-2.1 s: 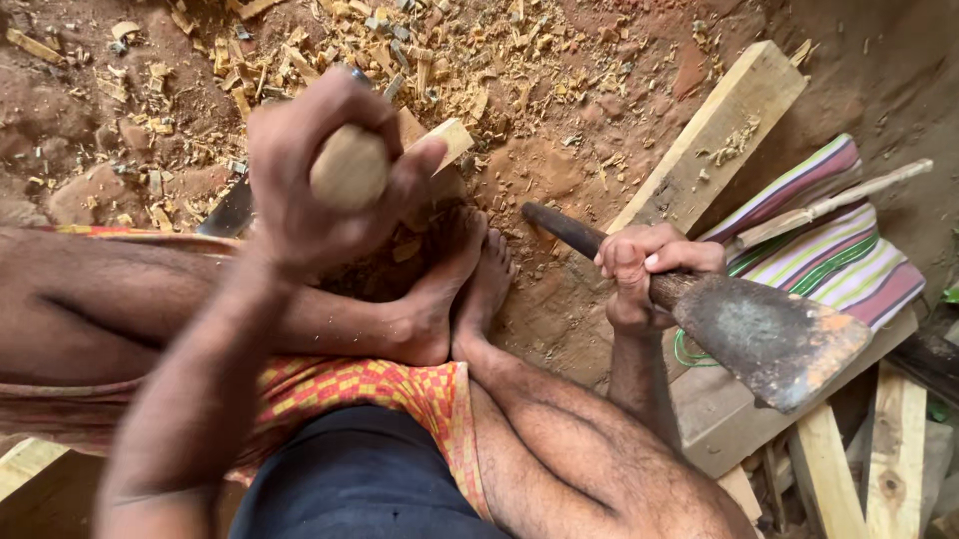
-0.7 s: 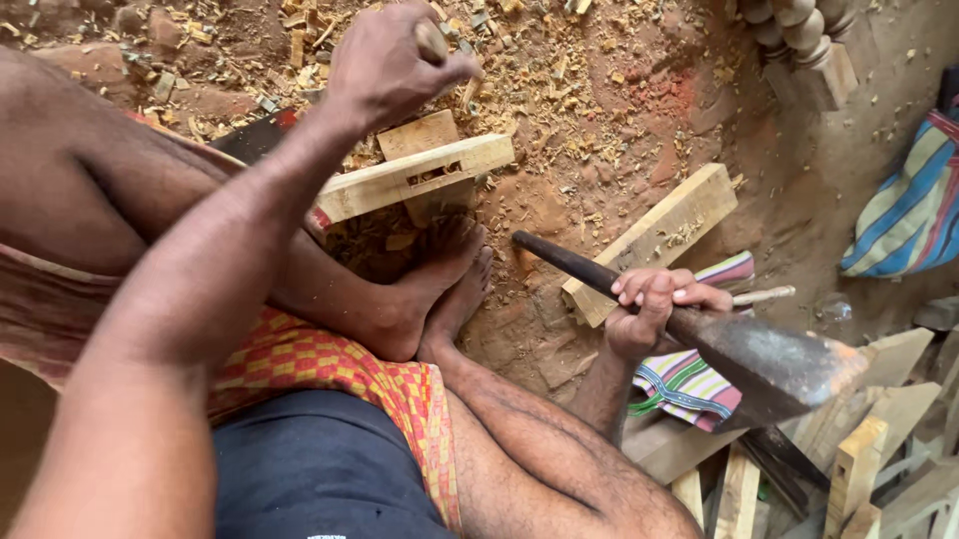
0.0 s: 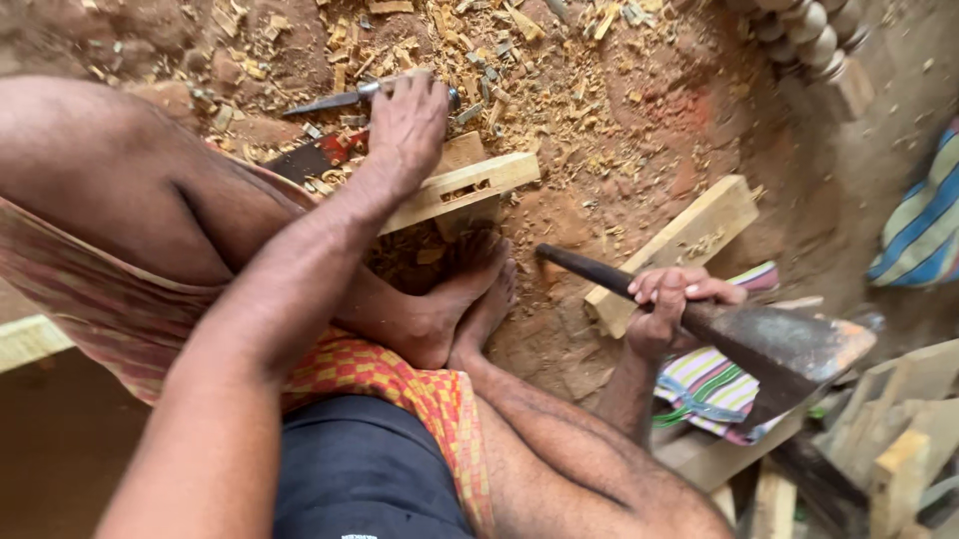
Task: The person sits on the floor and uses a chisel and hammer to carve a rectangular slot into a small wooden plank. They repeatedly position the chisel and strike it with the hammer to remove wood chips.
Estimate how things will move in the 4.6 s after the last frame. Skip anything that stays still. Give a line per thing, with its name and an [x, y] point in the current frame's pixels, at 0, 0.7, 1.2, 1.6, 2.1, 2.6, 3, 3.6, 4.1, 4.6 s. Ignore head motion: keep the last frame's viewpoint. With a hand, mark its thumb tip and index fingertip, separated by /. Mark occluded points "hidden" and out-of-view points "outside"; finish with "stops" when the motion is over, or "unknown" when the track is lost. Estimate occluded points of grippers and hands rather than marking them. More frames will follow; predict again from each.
iron adze hammer with dark handle: [704, 317] [702, 326] [723, 340] [721, 333] [726, 336] [727, 340] [714, 323] [856, 351] [817, 261] [744, 296]
wide red-necked chisel with metal-ringed handle: [357, 138] [436, 126] [538, 111] [541, 101] [577, 128] [614, 155] [646, 179] [630, 181] [611, 188] [552, 230]
right hand: [674, 276]/[701, 289] [674, 284]/[697, 296] [699, 298]/[722, 309] [697, 291]/[722, 304] [701, 292]/[725, 306] [703, 294]/[727, 307] [702, 299]/[727, 284] [766, 290]/[835, 284] [718, 265]/[769, 254] [659, 285]/[692, 267]

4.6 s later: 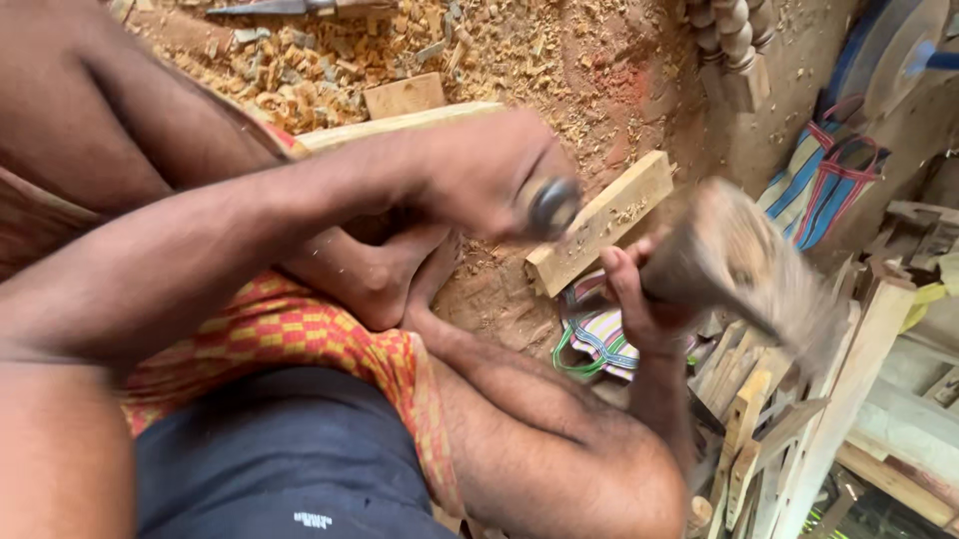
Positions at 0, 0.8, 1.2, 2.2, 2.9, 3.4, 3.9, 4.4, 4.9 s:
iron adze hammer with dark handle: [689, 269] [645, 310] [639, 314] [662, 299] [773, 332] [770, 333] [786, 317] [761, 337] [749, 338]
wide red-necked chisel with metal-ringed handle: [532, 202] [575, 125] [547, 91] [611, 146] [614, 177] [598, 167] [609, 70] [589, 132] [582, 137]
left hand: [598, 231]/[578, 210] [635, 175]/[608, 145] [615, 130]/[558, 131] [645, 178]/[639, 152] [616, 196]/[626, 182] [605, 186]/[604, 171] [686, 103]/[683, 107] [645, 179]/[610, 142] [632, 184]/[608, 149]
right hand: [618, 258]/[647, 243] [639, 292]/[652, 291] [629, 292]/[643, 290] [659, 282]/[669, 265] [749, 301]/[813, 267] [699, 271]/[751, 240] [708, 280]/[764, 276] [739, 348]/[806, 299] [726, 369]/[793, 289]

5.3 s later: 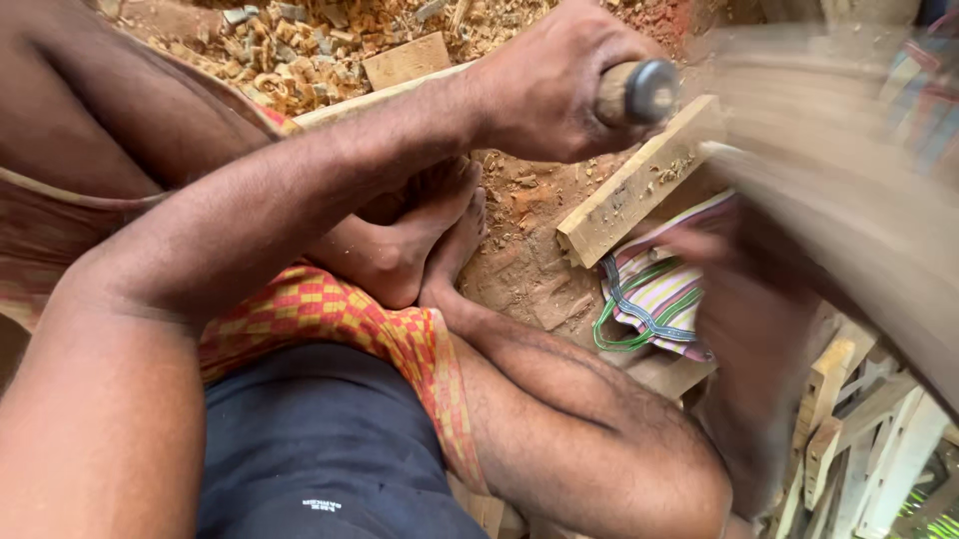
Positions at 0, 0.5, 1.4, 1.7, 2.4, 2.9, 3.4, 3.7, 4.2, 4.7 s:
iron adze hammer with dark handle: [802, 240] [806, 265] [774, 234] [823, 268] [858, 292] [666, 232] [670, 246] [649, 263] [660, 241] [659, 237]
wide red-necked chisel with metal-ringed handle: [607, 97] [638, 89] [635, 51] [609, 98] [562, 129] [605, 56] [545, 78] [495, 107] [285, 50] [287, 56]
left hand: [625, 135]/[622, 108] [693, 114]/[684, 101] [693, 76]/[651, 88] [646, 134]/[621, 115] [592, 169]/[593, 147] [656, 116]/[624, 109] [596, 68]/[551, 86] [594, 122]/[541, 110] [411, 132]/[401, 87] [420, 107]/[419, 65]
right hand: [638, 254]/[733, 201] [707, 308]/[811, 200] [701, 274]/[762, 178] [723, 299]/[915, 208] [629, 243]/[665, 210] [596, 228]/[606, 222] [666, 220]/[675, 219] [641, 242]/[651, 240] [656, 216]/[665, 213] [638, 206]/[647, 201]

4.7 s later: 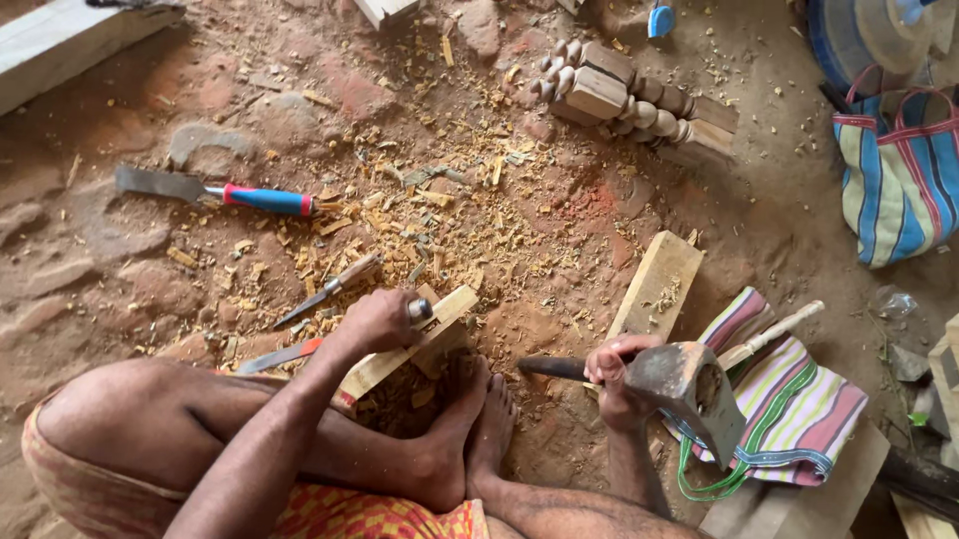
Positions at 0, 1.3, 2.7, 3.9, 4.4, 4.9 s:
iron adze hammer with dark handle: [641, 376] [651, 387] [684, 402] [734, 417] [773, 405] [827, 390]
wide red-necked chisel with metal-ringed handle: [333, 340] [373, 287] [440, 310] [511, 329] [511, 324] [515, 322]
left hand: [429, 337]/[423, 308] [432, 276]/[416, 258] [498, 321]/[466, 308] [548, 340]/[540, 323] stops
right hand: [607, 357]/[618, 348] [635, 374]/[651, 361] [678, 381]/[685, 373] [731, 402]/[757, 333] [797, 365]/[760, 368] [655, 366]/[673, 324]

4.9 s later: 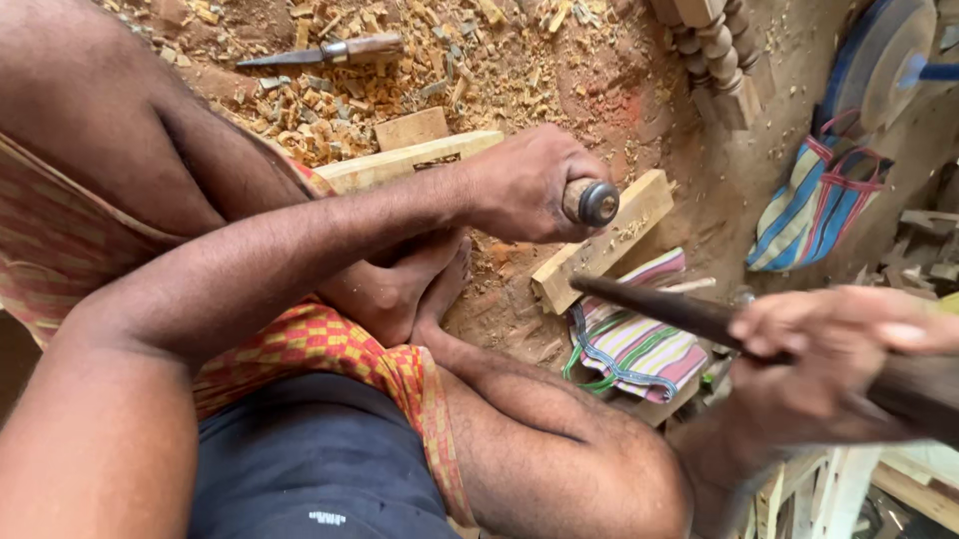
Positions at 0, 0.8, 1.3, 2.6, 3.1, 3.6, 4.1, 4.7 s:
iron adze hammer with dark handle: [817, 356] [663, 258] [642, 316] [648, 321] [642, 315] [779, 323] [807, 333] [667, 244]
wide red-necked chisel with metal-ringed handle: [562, 196] [568, 178] [521, 115] [516, 127] [539, 143] [575, 186] [570, 188] hidden
left hand: [594, 232]/[587, 209] [616, 183]/[595, 181] [578, 117]/[562, 151] [592, 160]/[526, 150] [604, 177]/[547, 164] [617, 216]/[592, 196] [600, 216]/[588, 194] [607, 208]/[613, 193]
right hand: [669, 290]/[705, 260] [598, 252]/[622, 242] [645, 292]/[656, 298] [649, 296]/[655, 297] [635, 295]/[648, 293] [678, 295]/[686, 271] [671, 301]/[678, 265] [624, 271]/[635, 253]

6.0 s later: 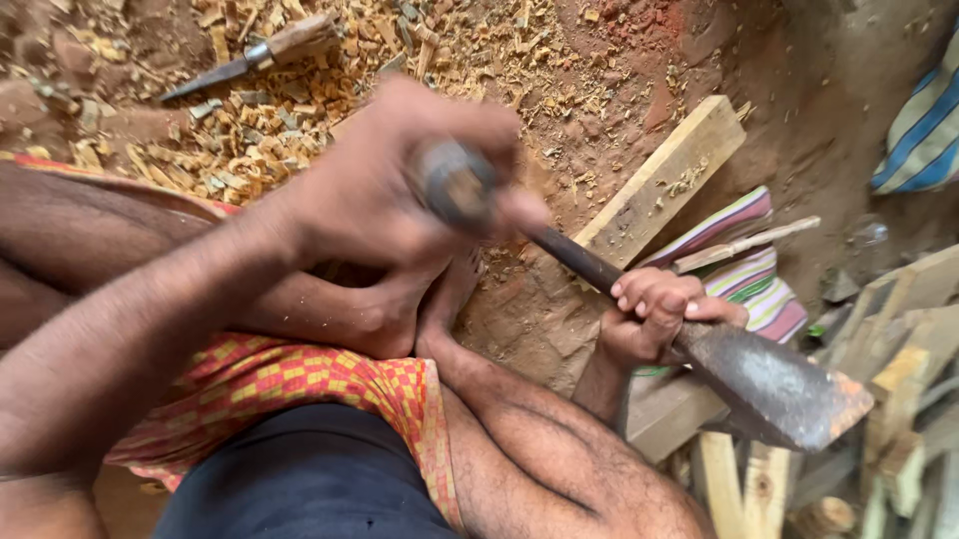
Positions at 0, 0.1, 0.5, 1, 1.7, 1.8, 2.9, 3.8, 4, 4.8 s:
iron adze hammer with dark handle: [689, 337] [696, 343] [719, 338] [707, 335] [705, 347] [778, 406] [638, 271] [660, 320] [657, 320] [653, 302]
wide red-necked chisel with metal-ringed handle: [442, 183] [471, 226] [446, 191] [481, 199] [488, 195] [485, 195] [395, 135] [401, 293] [399, 278] [305, 75]
left hand: [560, 219]/[501, 199] [572, 263]/[506, 223] [535, 229]/[478, 202] [548, 231]/[511, 197] [533, 245]/[523, 220] [537, 240]/[518, 218] [518, 203]/[457, 214] [472, 381]/[444, 372] [487, 354]/[462, 356] [430, 76]/[407, 61]
right hand: [680, 302]/[699, 305] [686, 306]/[706, 312] [709, 301]/[727, 309] [688, 301]/[709, 299] [662, 281]/[712, 260] [681, 315]/[735, 286] [605, 228]/[636, 240] [644, 284]/[673, 293] [646, 288]/[676, 297] [639, 267]/[672, 277]

